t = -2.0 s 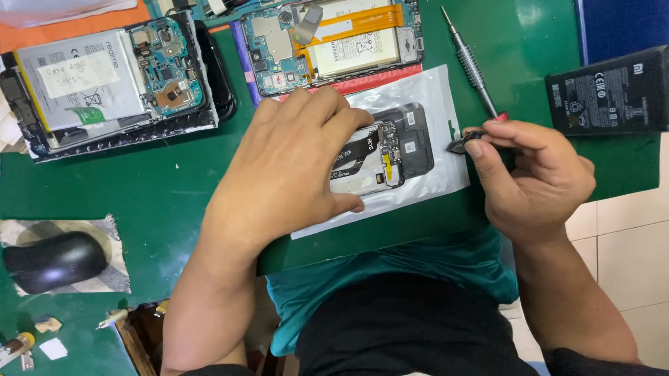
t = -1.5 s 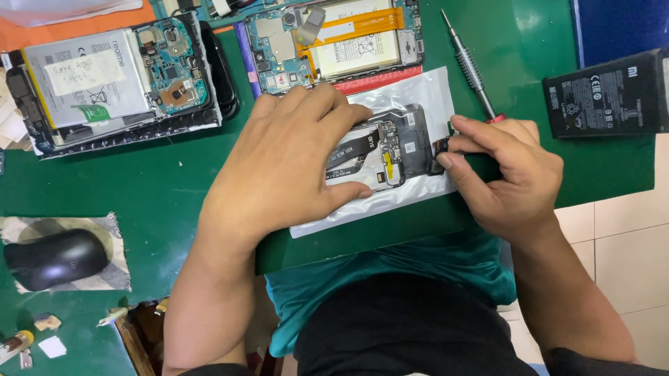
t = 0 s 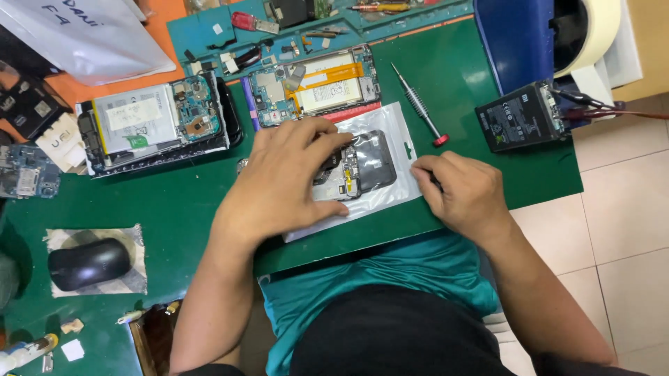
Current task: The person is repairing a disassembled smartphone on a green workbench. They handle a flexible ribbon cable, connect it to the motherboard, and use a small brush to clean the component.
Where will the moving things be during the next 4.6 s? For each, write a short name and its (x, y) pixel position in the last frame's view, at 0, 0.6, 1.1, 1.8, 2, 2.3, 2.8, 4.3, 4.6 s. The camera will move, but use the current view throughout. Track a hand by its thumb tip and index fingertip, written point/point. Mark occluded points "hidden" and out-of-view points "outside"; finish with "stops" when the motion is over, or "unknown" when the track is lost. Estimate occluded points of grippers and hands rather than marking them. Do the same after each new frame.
opened smartphone chassis: (322, 178) (299, 189) (304, 196) (300, 197) (297, 198) (293, 198) (291, 199) (289, 200) (286, 208)
plastic pouch with black phone cover: (371, 167) (354, 188) (357, 205) (354, 204) (354, 203) (351, 201) (349, 200) (351, 196) (351, 185)
small black speaker module: (432, 178) (466, 170) (497, 163) (483, 178) (471, 182) (471, 201) hidden (410, 193) hidden
black ribbon cable with small circuit board: (330, 163) (330, 163) (321, 188) (316, 190) (314, 190) (310, 189) (307, 191) (305, 191) (300, 197)
left hand: (344, 216)/(349, 138) (425, 242)/(426, 215) (406, 259)/(409, 244) (384, 248)/(393, 240) (384, 247)/(393, 243) (395, 254)/(390, 239) (396, 238)/(377, 243) (383, 229)/(382, 234) (389, 226)/(386, 230)
right hand: (416, 167)/(417, 167) (488, 145)/(478, 158) (486, 150)/(478, 154) (458, 162)/(456, 166) (451, 169)/(449, 170) (446, 190)/(445, 183) (411, 225)/(404, 222) (415, 181)/(425, 173) (397, 171)/(410, 170)

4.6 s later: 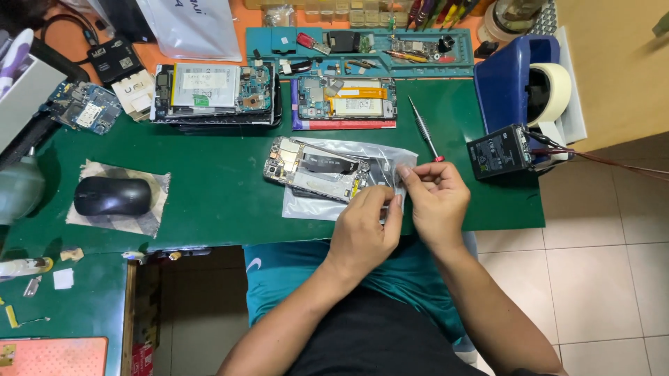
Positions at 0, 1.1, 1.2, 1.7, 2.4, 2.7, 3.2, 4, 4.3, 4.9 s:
opened smartphone chassis: (316, 171) (335, 154) (341, 130) (370, 128) (371, 136) (370, 138) (370, 134) (373, 132) (373, 130) (364, 136)
plastic pouch with black phone cover: (364, 178) (388, 176) stops
black ribbon cable with small circuit board: (329, 165) (339, 142) (342, 118) (368, 115) (367, 124) (365, 122) (375, 126) (380, 126) (380, 124) (369, 125)
left hand: (398, 196)/(394, 201) (353, 177)/(341, 117) (367, 149)/(342, 88) (387, 93)/(391, 97) (378, 83)/(385, 75) (371, 79)/(385, 73) (373, 91)/(386, 67) (384, 86)/(395, 79) (386, 84)/(398, 79) (362, 82)/(387, 81)
right hand: (405, 169)/(415, 170) (389, 129)/(376, 89) (394, 117)/(389, 57) (408, 82)/(397, 68) (407, 73)/(404, 70) (406, 74)/(401, 72) (400, 95)/(414, 92) (394, 96)/(410, 88) (394, 98)/(409, 91) (398, 108)/(419, 107)

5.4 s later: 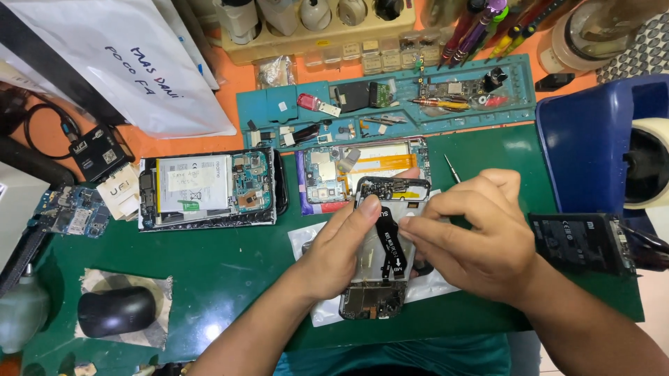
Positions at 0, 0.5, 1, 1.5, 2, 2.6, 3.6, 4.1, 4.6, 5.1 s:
opened smartphone chassis: (383, 249) (382, 244) (387, 252) (385, 253) (380, 270) (365, 298) (358, 274) stops
black ribbon cable with small circuit board: (390, 234) (390, 224) (398, 234) (401, 245) (418, 254) (438, 243) (429, 213) stops
left hand: (375, 202)/(419, 186) (337, 202)/(424, 225) (350, 206)/(414, 177) (353, 213)/(417, 182) (365, 212)/(431, 225) (406, 270)/(380, 277) (377, 246)/(351, 256) (379, 247)/(353, 252) (383, 245)/(366, 255) (365, 237)/(377, 248)
right hand: (406, 226)/(406, 227) (379, 252)/(407, 235) (418, 215)/(432, 185) (418, 245)/(429, 227) (427, 247)/(436, 234) (420, 222)/(419, 215) (390, 286)/(393, 256) (372, 269)/(367, 266) (374, 274)/(378, 269) (367, 264)/(369, 263)

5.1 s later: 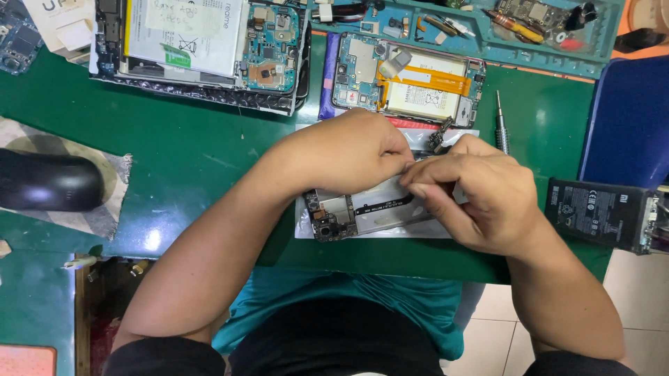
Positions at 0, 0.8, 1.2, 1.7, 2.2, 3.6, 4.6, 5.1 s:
opened smartphone chassis: (374, 204) (386, 207) (393, 209) (393, 209) (393, 209) (393, 209) (393, 209) (405, 200)
small translucent film scrap: hidden hidden hidden (492, 152) (444, 55) (461, 82) (424, 91) hidden
left hand: (400, 160)/(403, 178) (433, 185)/(423, 175) (510, 183)/(532, 135) (488, 145)/(480, 141) (442, 82)/(441, 77) (454, 97)/(466, 50) (422, 81)/(420, 60) (424, 255)/(428, 165)
right hand: (415, 188)/(416, 187) (579, 129)/(562, 134) (518, 159)/(512, 152) (512, 167)/(501, 146) (547, 124)/(538, 118) outside (581, 188)/(570, 198) outside

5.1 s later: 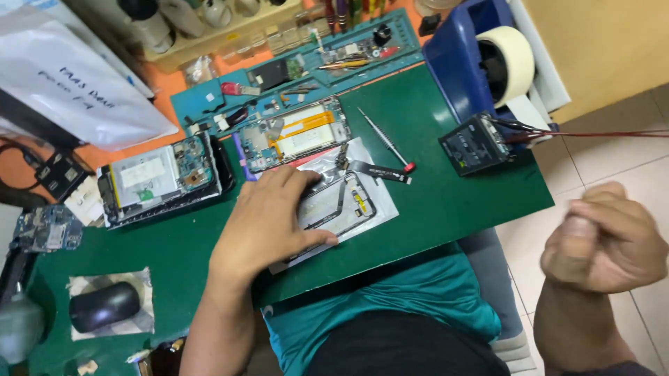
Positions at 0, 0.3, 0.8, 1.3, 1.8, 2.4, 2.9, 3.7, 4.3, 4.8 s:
opened smartphone chassis: (326, 211) (317, 218) (314, 223) (312, 225) (292, 213) (275, 151) (283, 158) (306, 158) (308, 164) (307, 169)
black ribbon cable with small circuit board: (371, 170) (347, 164) (352, 169) (335, 158) hidden hidden hidden hidden hidden hidden
left hand: (339, 242)/(317, 180) (301, 266)/(281, 192) (296, 255)/(263, 203) (297, 257)/(253, 199) (274, 250)/(212, 155) (214, 129)/(258, 88) (219, 143)/(252, 94) (273, 158)/(288, 113) (274, 154)/(283, 110) (252, 145)/(284, 104)
right hand: (575, 215)/(577, 202) (347, 165)/(337, 156) (347, 176)/(342, 168) (373, 234)/(334, 174) (358, 249)/(303, 165) (308, 214)/(305, 151) (314, 184)/(311, 152) (320, 168)/(327, 146) (316, 156)/(317, 156) (321, 168)/(329, 171)

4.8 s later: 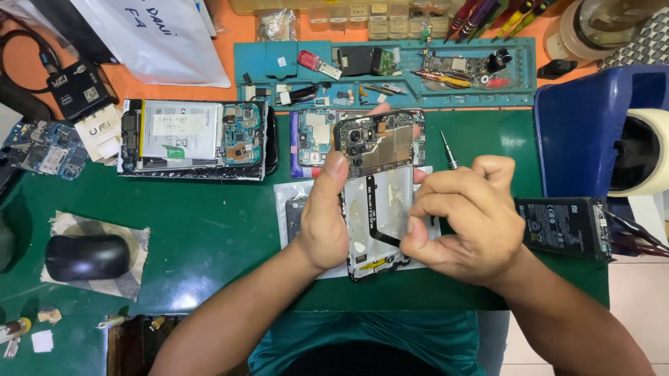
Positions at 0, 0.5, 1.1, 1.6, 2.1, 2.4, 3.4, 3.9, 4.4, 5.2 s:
opened smartphone chassis: (376, 193) (377, 191) (368, 193) (357, 187) (366, 188) (371, 191) (373, 200) (370, 198) (348, 175) (347, 182)
thin clear adhesive strip: hidden hidden hidden hidden (407, 196) (422, 203) (430, 229) (400, 233) (406, 293) (439, 197)
left hand: (339, 155)/(381, 111) (369, 181)/(378, 116) (350, 169)/(366, 110) (378, 194)/(356, 117) (383, 199)/(364, 130) (389, 202)/(369, 132) (384, 198)/(375, 115) (377, 188)/(368, 109) (356, 165)/(343, 91) (348, 170)/(348, 89)
right hand: (411, 210)/(417, 215) (393, 198)/(397, 193) (416, 222)/(411, 215) (386, 203)/(407, 177) (393, 202)/(418, 193) (406, 207)/(456, 196) (405, 225)/(455, 212) (409, 229)/(402, 222) (430, 266)/(435, 275) (449, 201)/(459, 196)

